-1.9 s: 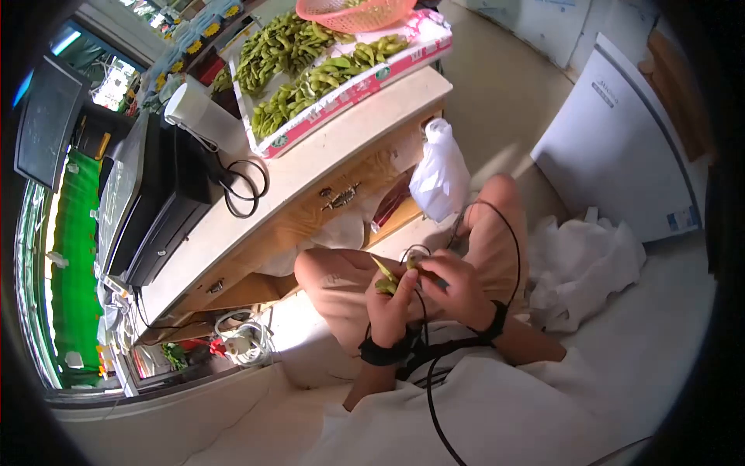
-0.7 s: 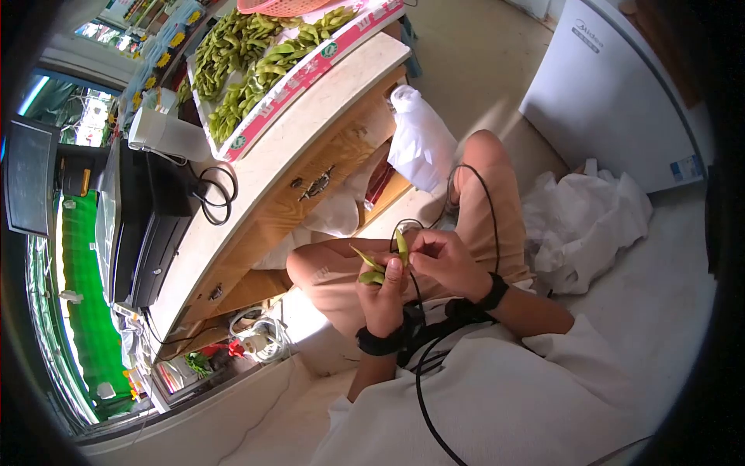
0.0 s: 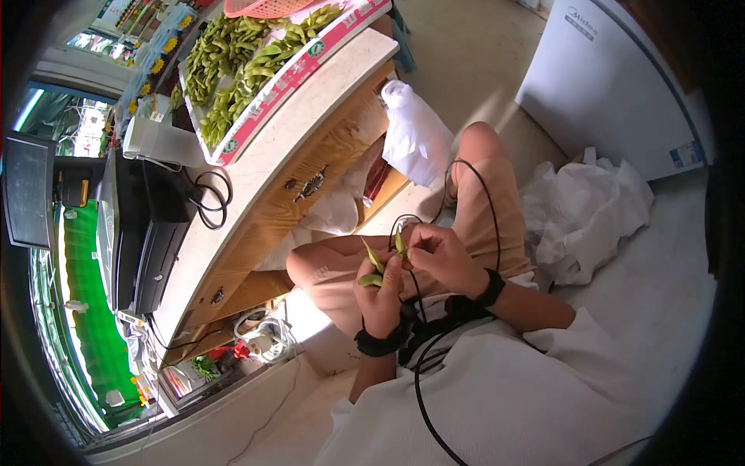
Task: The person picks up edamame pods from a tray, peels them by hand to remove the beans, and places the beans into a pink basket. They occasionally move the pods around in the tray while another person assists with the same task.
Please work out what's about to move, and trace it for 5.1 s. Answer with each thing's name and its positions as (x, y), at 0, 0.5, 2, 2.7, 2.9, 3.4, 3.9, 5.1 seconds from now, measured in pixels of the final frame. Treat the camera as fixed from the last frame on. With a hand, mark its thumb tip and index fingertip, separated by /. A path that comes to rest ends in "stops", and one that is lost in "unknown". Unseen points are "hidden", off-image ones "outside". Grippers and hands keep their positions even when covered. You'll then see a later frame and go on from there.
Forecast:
green edamame pod: (399, 242) (408, 247) (360, 248) hidden hidden hidden hidden hidden
green edamame pod: (372, 255) (378, 257) (326, 256) (176, 117) (164, 135) (361, 219) (356, 200) (377, 197)
green edamame pod: (370, 280) (371, 282) (329, 284) (183, 137) (171, 158) (361, 248) (335, 242) (351, 237)
left hand: (399, 260)/(397, 256) (395, 263)/(397, 262) (345, 261)/(348, 258) (191, 117)/(190, 126) (178, 131)/(184, 136) (377, 237)/(370, 227) (359, 220)/(353, 212) (368, 218)/(366, 216)
right hand: (409, 253)/(412, 253) (400, 263)/(404, 261) (421, 239)/(410, 243) (404, 210)/(396, 226) (400, 206)/(393, 222) (362, 219)/(361, 214) (370, 208)/(368, 209) (373, 210)/(381, 213)

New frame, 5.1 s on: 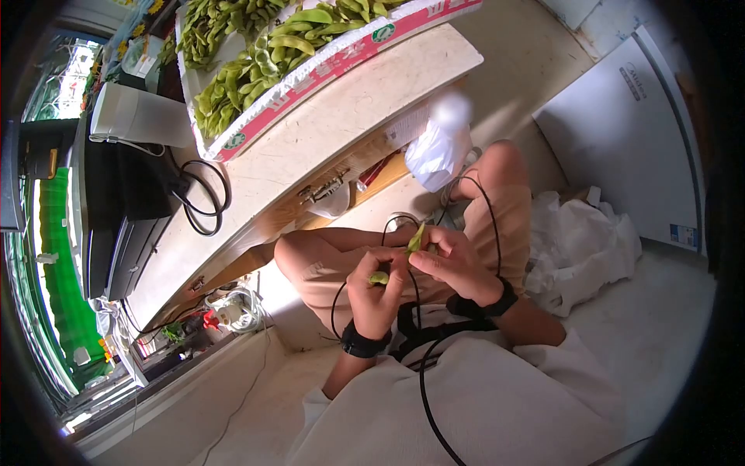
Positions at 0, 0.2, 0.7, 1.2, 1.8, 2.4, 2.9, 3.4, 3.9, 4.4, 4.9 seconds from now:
green edamame pod: (417, 239) (419, 242) (399, 241) (419, 248) (409, 240) (339, 223) hidden hidden hidden hidden hidden
green edamame pod: (378, 277) (373, 275) (366, 277) (378, 282) (381, 283) (307, 280) (173, 115) (301, 193) (412, 259) (415, 241) (419, 242)
short green edamame pod: hidden hidden hidden hidden hidden hidden hidden (356, 263) (357, 273) (383, 264) (396, 264)
handful of shelled edamame beans: (434, 248) (434, 249) hidden hidden hidden (406, 278) (424, 272) (443, 265) (446, 254) (452, 250) (453, 251)
left hand: (401, 260)/(398, 255) (401, 263)/(400, 258) (390, 260)/(386, 252) (401, 268)/(401, 260) (395, 258)/(390, 248) (317, 241)/(315, 229) (188, 91)/(188, 90) (390, 268)/(403, 219) (387, 272)/(407, 239) (414, 264)/(410, 256) (412, 264)/(410, 257)
right hand: (413, 258)/(418, 259) (414, 259)/(415, 261) (422, 251)/(413, 254) (411, 266)/(413, 269) (400, 266)/(390, 278) (398, 285)/(395, 292) (407, 279)/(399, 292) (420, 274)/(416, 265) (420, 265)/(421, 261) (430, 255)/(426, 253) (430, 257)/(427, 256)

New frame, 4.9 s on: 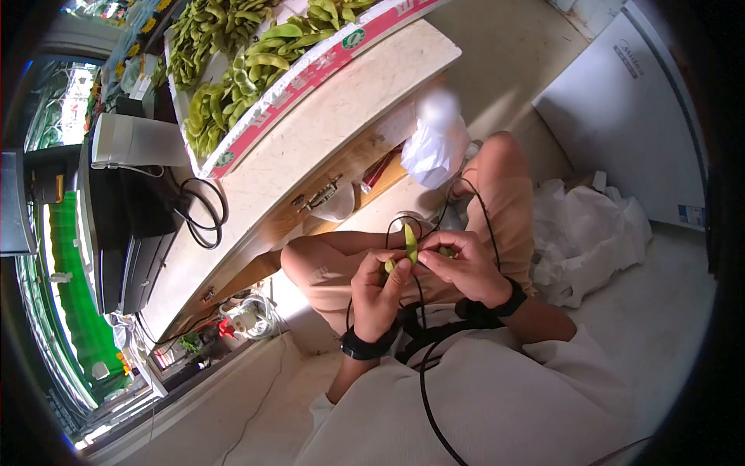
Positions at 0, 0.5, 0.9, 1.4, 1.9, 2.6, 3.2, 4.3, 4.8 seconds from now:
green edamame pod: (411, 243) (413, 245) (418, 243) (417, 248) (425, 251) (414, 252) (420, 252) stops
handful of shelled edamame beans: (446, 250) (447, 251) (446, 246) (443, 253) (441, 259) (437, 260) (434, 260) (434, 253) (437, 262)
right hand: (423, 258)/(420, 257) (424, 255)/(419, 254) (425, 250)/(425, 252) (426, 260)/(430, 258) (420, 267)/(416, 265) (427, 262)/(420, 265) (418, 268)/(413, 259) (431, 256)/(419, 254) (419, 274)/(419, 270)

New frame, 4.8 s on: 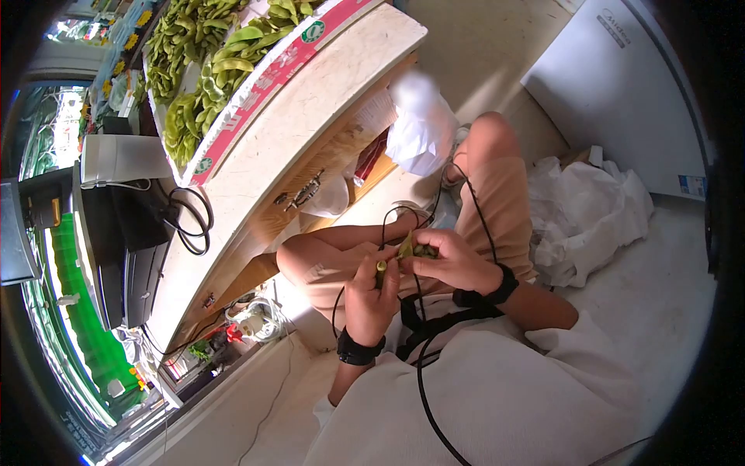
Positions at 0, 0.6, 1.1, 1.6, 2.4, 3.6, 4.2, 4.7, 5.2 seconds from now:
green edamame pod: (406, 246) (413, 241) (403, 243) (412, 243) (155, 143) hidden hidden hidden hidden
short green edamame pod: (381, 270) (388, 274) (373, 270) (395, 277) (152, 189) (401, 252) (407, 238) (422, 236) (414, 243)
handful of shelled edamame beans: (426, 250) (433, 241) (429, 245) (428, 258) hidden (436, 247) (443, 237) (450, 231) (444, 242)
left hand: (394, 264)/(392, 250) (405, 267)/(396, 254) (392, 263)/(396, 256) (405, 270)/(403, 253) (156, 176)/(157, 160) (396, 267)/(387, 232) (404, 260)/(400, 251) (413, 253)/(414, 245) (420, 262)/(406, 252)
right hand: (407, 264)/(408, 260) (417, 251)/(418, 251) (407, 264)/(406, 251) (413, 269)/(407, 254) (412, 252)/(405, 265) (414, 264)/(407, 255) (419, 248)/(414, 245) (431, 241)/(428, 241) (423, 254)/(432, 250)

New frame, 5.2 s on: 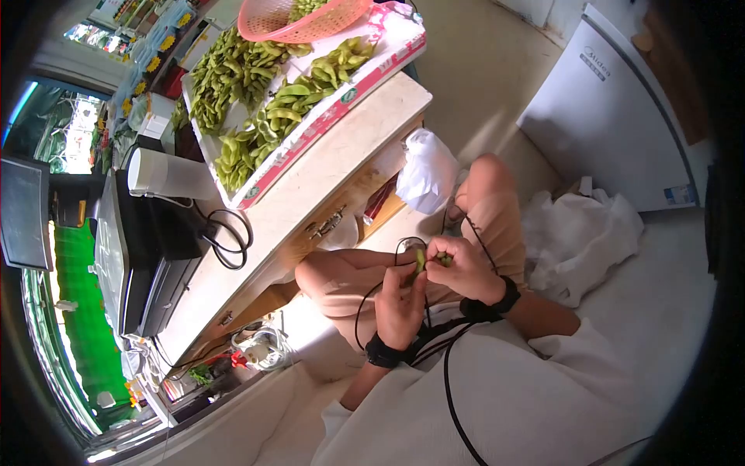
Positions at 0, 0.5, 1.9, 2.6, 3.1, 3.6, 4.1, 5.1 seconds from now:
short green edamame pod: (420, 260) (360, 270) (357, 270) (355, 266) (339, 255) (337, 253) (273, 219) hidden
handful of shelled edamame beans: (443, 259) (378, 265) (364, 265) (370, 254) (371, 259) (373, 264) (375, 269) (441, 117)
left hand: (425, 275)/(414, 268) (350, 282)/(357, 276) (351, 286)/(357, 281) (347, 278)/(344, 268) (342, 269)/(321, 253) (334, 262)/(333, 244) (272, 230)/(263, 216) (283, 256)/(288, 251)
right hand: (428, 268)/(435, 265) (365, 275)/(372, 277) (346, 284)/(359, 277) (362, 262)/(364, 265) (339, 270)/(337, 280) (340, 256)/(339, 268) (359, 262)/(352, 264) (436, 87)/(431, 105)

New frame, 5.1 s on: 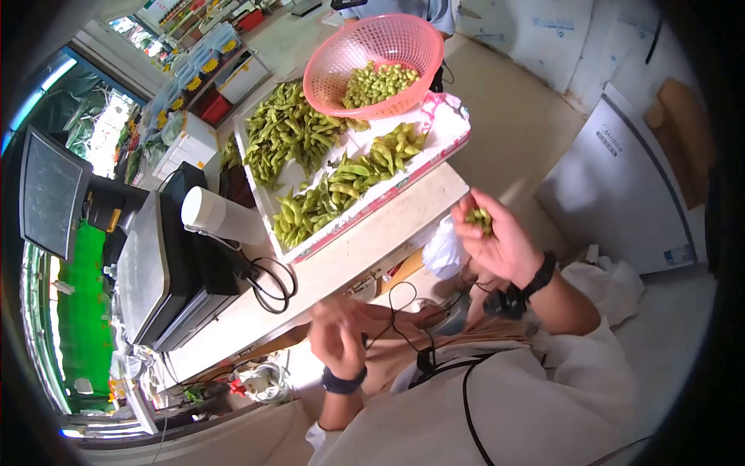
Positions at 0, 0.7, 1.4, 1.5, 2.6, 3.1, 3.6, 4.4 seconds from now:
handful of shelled edamame beans: (478, 219) (388, 30) hidden hidden hidden hidden hidden hidden
handful of green edamame pods: hidden hidden hidden hidden hidden (281, 110) (285, 96) (338, 324)
left hand: (345, 316)/(349, 312) (356, 356)/(359, 349) (339, 352)/(340, 344) (337, 352)/(338, 345) (336, 353)/(339, 346) (335, 355)/(338, 348) (337, 356)/(339, 349) (336, 353)/(325, 288)
right hand: (477, 193)/(472, 210) outside/(367, 14) (294, 164)/(287, 134) (295, 167)/(292, 132) (298, 122)/(298, 117) (286, 113)/(281, 101) (285, 108)/(292, 97) (367, 340)/(366, 335)

